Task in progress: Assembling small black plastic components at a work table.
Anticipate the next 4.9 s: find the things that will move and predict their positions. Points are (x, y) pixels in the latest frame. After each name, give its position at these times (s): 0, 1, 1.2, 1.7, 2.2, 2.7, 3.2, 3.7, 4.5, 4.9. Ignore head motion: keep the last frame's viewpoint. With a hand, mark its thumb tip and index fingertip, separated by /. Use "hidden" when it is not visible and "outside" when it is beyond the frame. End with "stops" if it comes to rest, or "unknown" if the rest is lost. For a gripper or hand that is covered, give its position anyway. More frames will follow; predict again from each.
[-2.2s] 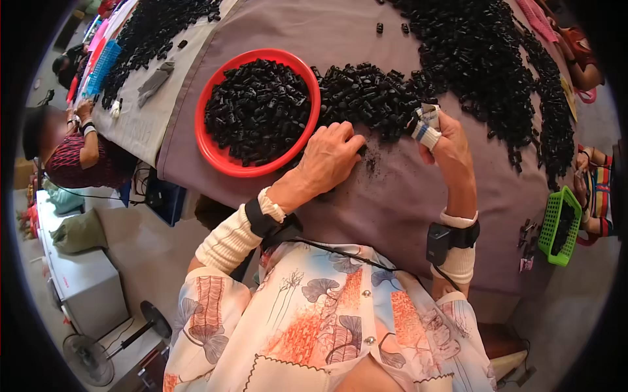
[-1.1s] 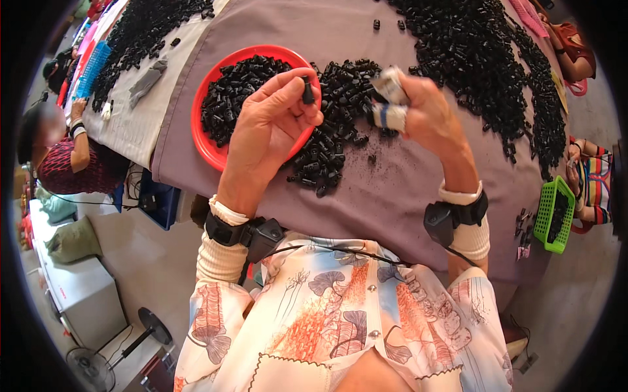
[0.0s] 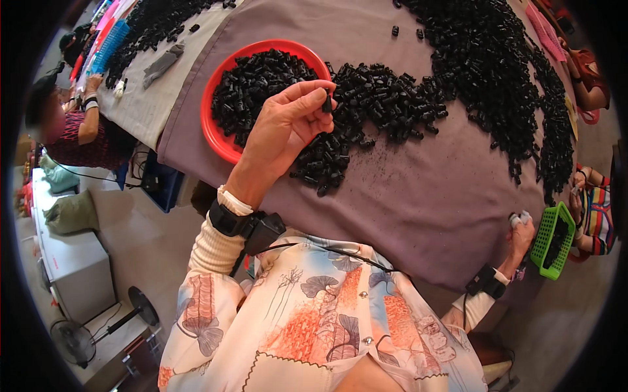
small blade with white wrapped handle: (516, 220) (506, 206) (495, 182) (366, 120) (401, 141) (361, 167) (342, 163) (341, 162) (347, 160) (342, 160)
small black plastic component: (327, 102) (324, 120) (334, 125) (314, 125) (338, 152) (343, 165) hidden hidden hidden hidden
left hand: (316, 90)/(330, 86) (318, 105)/(329, 101) (331, 112)/(341, 110) (309, 113)/(321, 109) (353, 129)/(361, 135) (349, 146)/(350, 151) (324, 144)/(327, 145) (321, 139)/(325, 142) (329, 139)/(332, 140) (323, 135)/(328, 134)
right hand: (515, 215)/(516, 217) (503, 202)/(504, 203) (492, 182)/(490, 179) (370, 132)/(371, 128) (392, 153)/(389, 138) (389, 148)/(387, 129) (373, 136)/(365, 130) (384, 132)/(378, 121) (508, 239)/(507, 239) (506, 243)/(504, 242)

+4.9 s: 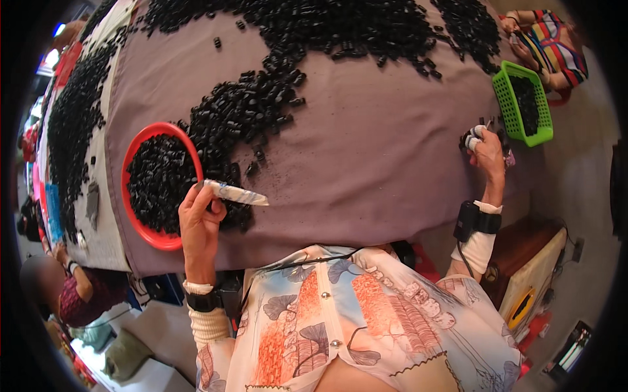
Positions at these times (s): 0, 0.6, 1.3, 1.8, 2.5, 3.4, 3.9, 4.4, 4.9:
small blade with white wrapped handle: (237, 194) (240, 187) (237, 189) (239, 186) (241, 187) (242, 186) stops
left hand: (206, 188)/(210, 183) (210, 180)/(215, 175) (207, 183)/(211, 178) (211, 181)/(213, 176) (212, 181)/(214, 178) (214, 179)/(216, 177) stops
right hand: (472, 141)/(470, 142) (492, 139)/(490, 137) (492, 119)/(493, 116) (497, 123)/(497, 123) (495, 123)/(498, 124) (472, 113)/(476, 112) (482, 140)/(484, 139) (490, 148)/(497, 149) (503, 143)/(506, 141)

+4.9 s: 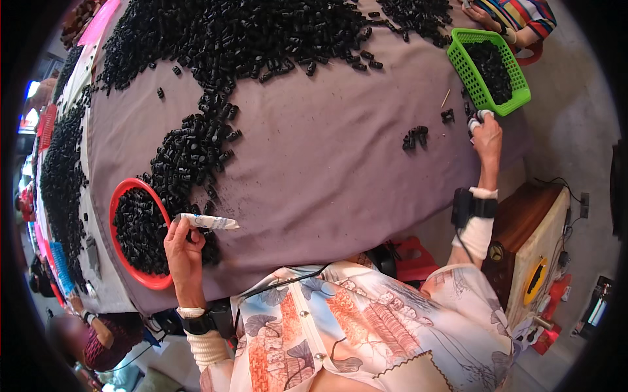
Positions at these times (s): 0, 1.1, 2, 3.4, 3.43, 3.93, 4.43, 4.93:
right hand: (473, 119)/(477, 116) (424, 147)/(432, 146) (487, 130)/(485, 128) (473, 136)/(476, 131) (472, 135)/(476, 130) (466, 103)/(471, 101) (461, 88)/(463, 87) (436, 137)/(438, 129)

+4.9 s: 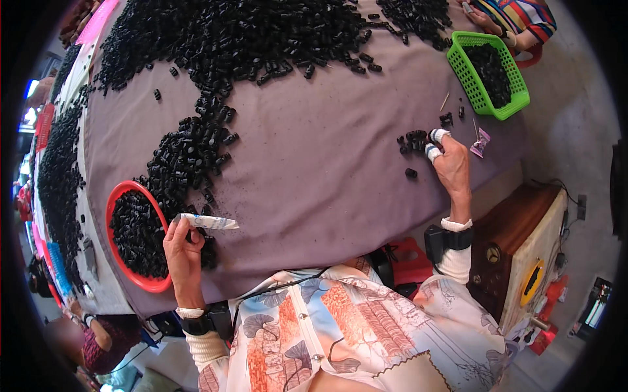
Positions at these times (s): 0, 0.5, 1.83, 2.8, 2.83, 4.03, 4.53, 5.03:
handful of black plastic components: (413, 142) (413, 142) (413, 142) (396, 141) (391, 142) hidden hidden hidden
right hand: (435, 141)/(436, 133) (446, 130)/(446, 125) (455, 111)/(457, 102) (396, 136)/(402, 124) (392, 141)/(399, 128) (415, 143)/(417, 135) (265, 183)/(259, 168) (457, 133)/(453, 128)

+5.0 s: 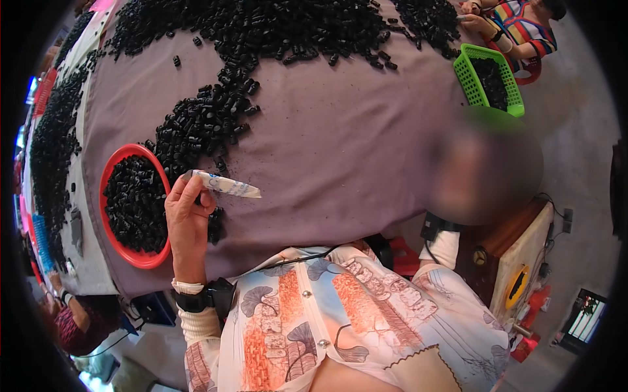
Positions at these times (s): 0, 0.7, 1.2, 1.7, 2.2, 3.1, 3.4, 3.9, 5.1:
small blade with white wrapped handle: (226, 184) (225, 189) (182, 211) (190, 148) (165, 127) (156, 162) (160, 158) (162, 158) (169, 162)
small black plastic component: hidden hidden hidden (168, 194) (161, 168) (144, 184) (153, 182) (156, 181) (164, 181)
left hand: (194, 178)/(199, 173) (197, 183)/(202, 180) (167, 212)/(172, 204) (164, 196)/(166, 168) (152, 174)/(158, 152) (130, 186)/(136, 170) (137, 181)/(145, 162) (149, 185)/(151, 166) (152, 183)/(155, 163)
right hand: (457, 133)/(454, 128) (296, 144)/(286, 133) (187, 223)/(185, 207) (193, 164)/(190, 159) (169, 147)/(166, 143) (154, 199)/(160, 173) (157, 196)/(160, 171) (163, 196)/(159, 167) (169, 186)/(153, 159)

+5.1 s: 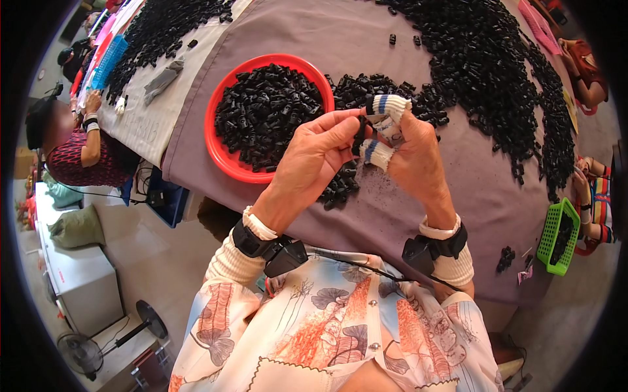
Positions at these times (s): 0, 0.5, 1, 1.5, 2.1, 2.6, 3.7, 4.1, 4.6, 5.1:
small blade with white wrapped handle: (385, 125) (398, 129) (397, 134) (396, 134) (402, 123) (380, 131) (380, 135) (378, 137) (436, 120) (426, 137)
small black plastic component: (360, 132) (372, 131) (373, 136) (375, 137) (358, 124) (358, 133) (364, 142) (361, 145) hidden hidden
left hand: (350, 124)/(361, 111) (358, 121)/(370, 109) (361, 124)/(369, 113) (363, 131)/(373, 128) (345, 118)/(362, 109) (346, 120)/(365, 112) (352, 125)/(370, 117) (352, 124)/(366, 117) (294, 114)/(293, 103) (368, 165)/(371, 158)
right hand: (362, 141)/(372, 109) (366, 150)/(373, 117) (365, 153)/(373, 121) (368, 153)/(377, 117) (374, 141)/(384, 120) (354, 158)/(371, 144) (358, 159)/(372, 145) (357, 161)/(372, 152) (426, 127)/(419, 131) (417, 147)/(412, 146)

